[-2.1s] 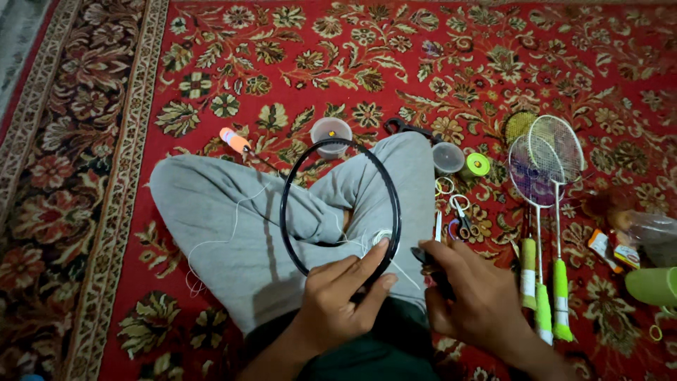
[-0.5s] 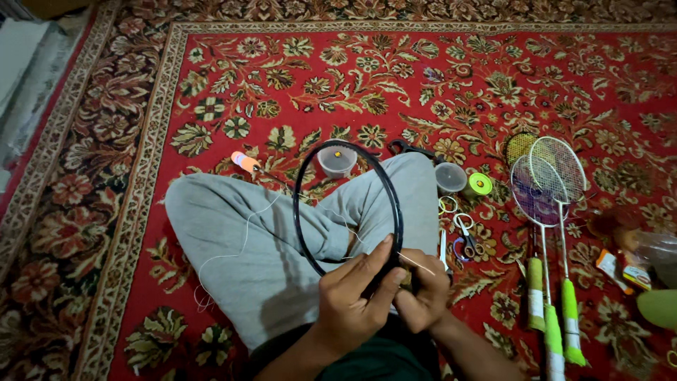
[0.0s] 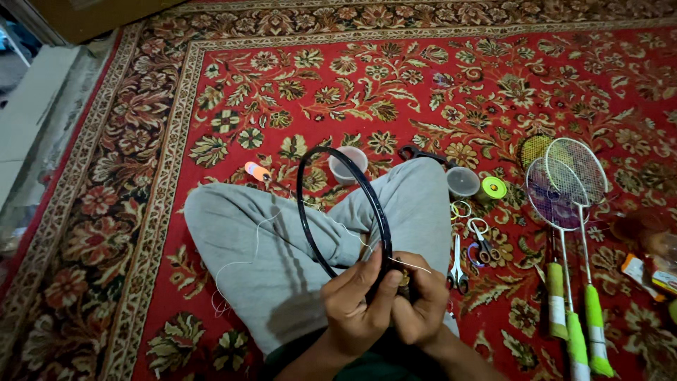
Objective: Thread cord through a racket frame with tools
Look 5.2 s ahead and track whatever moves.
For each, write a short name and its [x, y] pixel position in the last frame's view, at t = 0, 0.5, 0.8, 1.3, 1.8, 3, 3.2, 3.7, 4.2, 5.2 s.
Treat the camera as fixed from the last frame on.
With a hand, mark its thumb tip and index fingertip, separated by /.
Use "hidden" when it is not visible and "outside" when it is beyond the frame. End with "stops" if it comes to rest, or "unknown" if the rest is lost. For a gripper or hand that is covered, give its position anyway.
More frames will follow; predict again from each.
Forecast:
black badminton racket with orange grip: [343, 217] [347, 229] [358, 252] [353, 229] [363, 213] [397, 208] [407, 220] [433, 235] [440, 243] [445, 252]
pliers with black and yellow handles: [404, 284] [444, 229] [440, 243] [446, 261] [429, 256] [381, 296] [386, 300] [379, 301] [383, 299] [382, 308]
long white racket string: [273, 217] [266, 224] [340, 244] [346, 223] [358, 219] [348, 217] [356, 220] [368, 236] [372, 244] [376, 250]
left hand: [392, 273]/[381, 248] [396, 297]/[386, 272] [406, 328]/[403, 299] [389, 318]/[371, 313] [332, 278]/[321, 241] [335, 285]/[339, 317] [344, 289]/[352, 306] [364, 302]/[356, 327] [362, 313]/[361, 329] [374, 322]/[361, 332]
right hand: [392, 284]/[388, 262] [429, 244]/[418, 228] [414, 260]/[414, 216] [422, 274]/[427, 224] [407, 265]/[416, 236] [393, 322]/[392, 299] [391, 319]/[391, 296] [382, 318]/[385, 307] [394, 324]/[397, 324] [393, 327]/[402, 310]

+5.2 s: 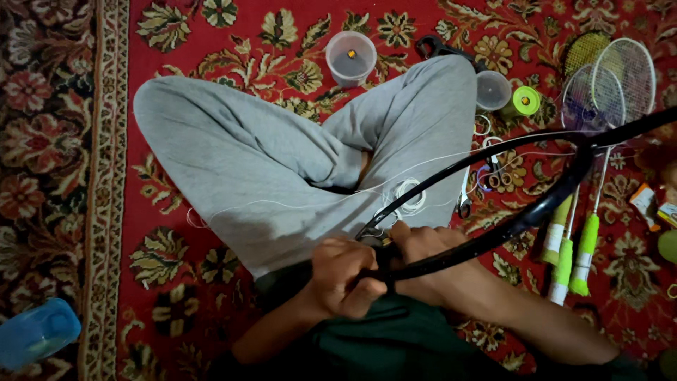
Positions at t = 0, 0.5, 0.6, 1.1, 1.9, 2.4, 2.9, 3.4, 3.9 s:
black badminton racket with orange grip: [487, 199] [485, 199] [487, 202] [471, 193] [373, 128] [429, 179] [462, 191] [456, 190] [447, 197]
pliers with black and yellow handles: [383, 241] [386, 243] [388, 243] [378, 241] [392, 255] [381, 254] [375, 248] [374, 241] hidden
long white racket string: [386, 180] [389, 175] [388, 177] [366, 192] [381, 145] [353, 150] [376, 154] stops
left hand: [382, 283]/[362, 281] [373, 286]/[364, 283] [374, 289]/[364, 285] [356, 266]/[361, 267] [296, 231]/[314, 255] [330, 266]/[341, 268] [346, 281]/[352, 286] [345, 274]/[359, 275] [341, 282]/[354, 274]
right hand: [393, 262]/[405, 244] [392, 259]/[400, 261] [399, 262]/[403, 246] [398, 262]/[403, 267] [405, 282]/[403, 258] [390, 277]/[389, 252] [389, 277]/[381, 257] [393, 270]/[385, 257] [395, 270]/[390, 248]

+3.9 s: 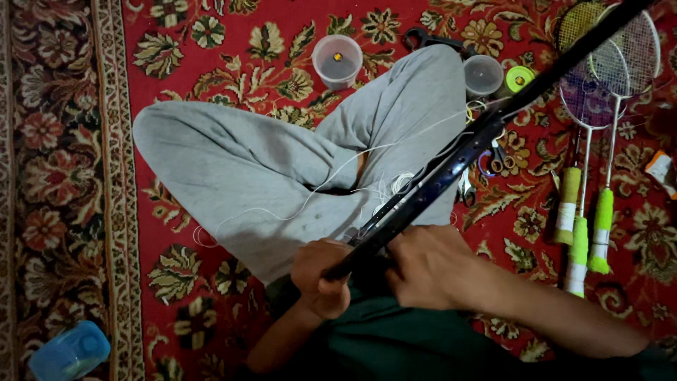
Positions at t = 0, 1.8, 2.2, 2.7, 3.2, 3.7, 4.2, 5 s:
black badminton racket with orange grip: [428, 190] [295, 126] [302, 122] [298, 139] [281, 144] [293, 130] [308, 139] [335, 152]
pliers with black and yellow handles: hidden [414, 206] [428, 162] [420, 164] stops
clear plastic tub of black grommets: [336, 62] [336, 62] [336, 62] [336, 62] [336, 62] [308, 57] [493, 109] [492, 210]
clear round lid with yellow sticker: [337, 57] [337, 57] [337, 57] [337, 57] [337, 57] [307, 51] [503, 104] [499, 207]
long white racket string: [360, 155] hidden [305, 128] [276, 136] [250, 143] hidden hidden [341, 166]
left hand: [329, 285]/[348, 275] [240, 230]/[276, 248] [239, 168]/[265, 194] [243, 160]/[262, 184] [231, 163]/[253, 183] [251, 163]/[270, 179] [258, 166]/[278, 185] [284, 181]/[303, 202]
right hand: [390, 268]/[385, 246] [419, 232]/[420, 210] [428, 170]/[438, 154] [461, 145]/[458, 138] [316, 40]/[324, 39] [295, 82]/[297, 32] [464, 124]/[517, 73] [514, 171]/[510, 187]

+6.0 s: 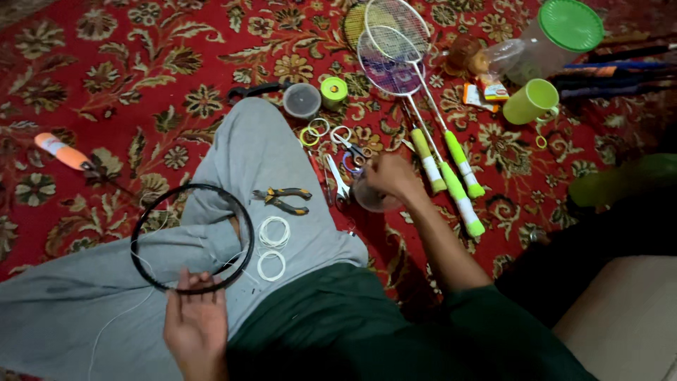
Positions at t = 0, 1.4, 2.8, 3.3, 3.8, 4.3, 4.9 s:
black badminton racket with orange grip: [193, 237] [121, 248] [162, 243] [157, 243] [153, 244] [145, 249] [143, 249]
clear plastic tub of black grommets: [372, 195] [364, 183] [341, 196] stops
clear round lid with yellow sticker: [371, 192] [327, 241] stops
long white racket string: [148, 291] [75, 344] [96, 331] [86, 335] [85, 335] [79, 340] [78, 341]
left hand: [169, 291]/[183, 272] [189, 289]/[171, 283] [208, 287]/[158, 256] [201, 287]/[165, 253] [199, 290]/[193, 262] [195, 293]/[194, 268] [193, 296]/[194, 267]
right hand: [367, 165]/[377, 177] [357, 187]/[366, 173] [254, 272]/[253, 263] [246, 276]/[246, 267] [241, 277]/[243, 268] [230, 287]/[233, 277] [224, 287]/[228, 277]

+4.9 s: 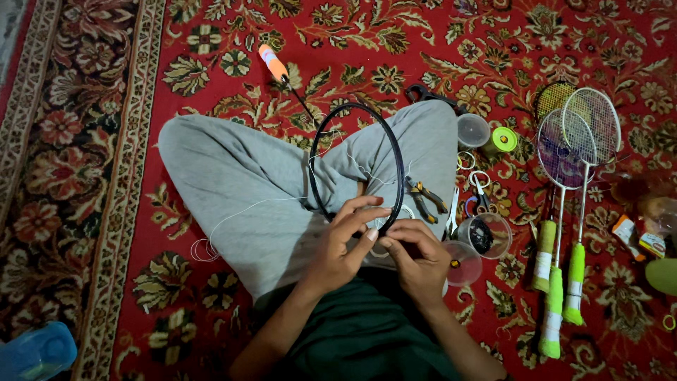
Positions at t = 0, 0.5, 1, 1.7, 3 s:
black badminton racket with orange grip: [357, 167] [345, 167] [347, 173] [346, 179] [354, 175]
left hand: [373, 229]/[391, 209] [371, 236]/[374, 214] [375, 241]/[377, 217] [373, 247]/[377, 224] [368, 254]/[374, 228]
right hand: [379, 237]/[388, 233] [399, 241]/[401, 231] [372, 242]/[386, 234] [372, 246]/[382, 233] [377, 252]/[379, 250]

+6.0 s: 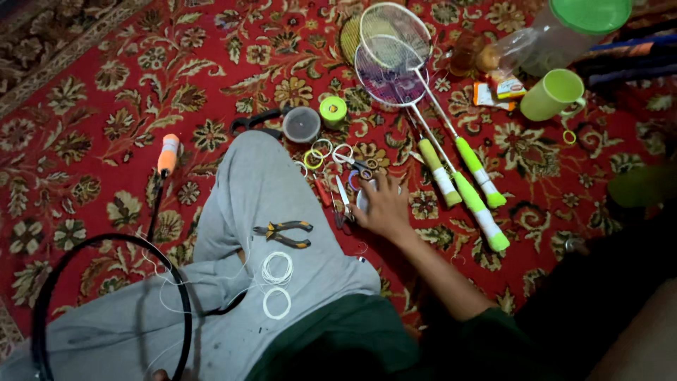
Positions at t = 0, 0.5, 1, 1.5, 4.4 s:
clear plastic tub of black grommets: [372, 201] [366, 216] stops
clear round lid with yellow sticker: [372, 198] [366, 213] stops
black-handled scissors: [360, 167] [369, 178] [349, 186] outside hidden
right hand: [351, 208]/[361, 183] [364, 169]/[369, 157] [338, 205]/[349, 194] outside [356, 183]/[359, 177]

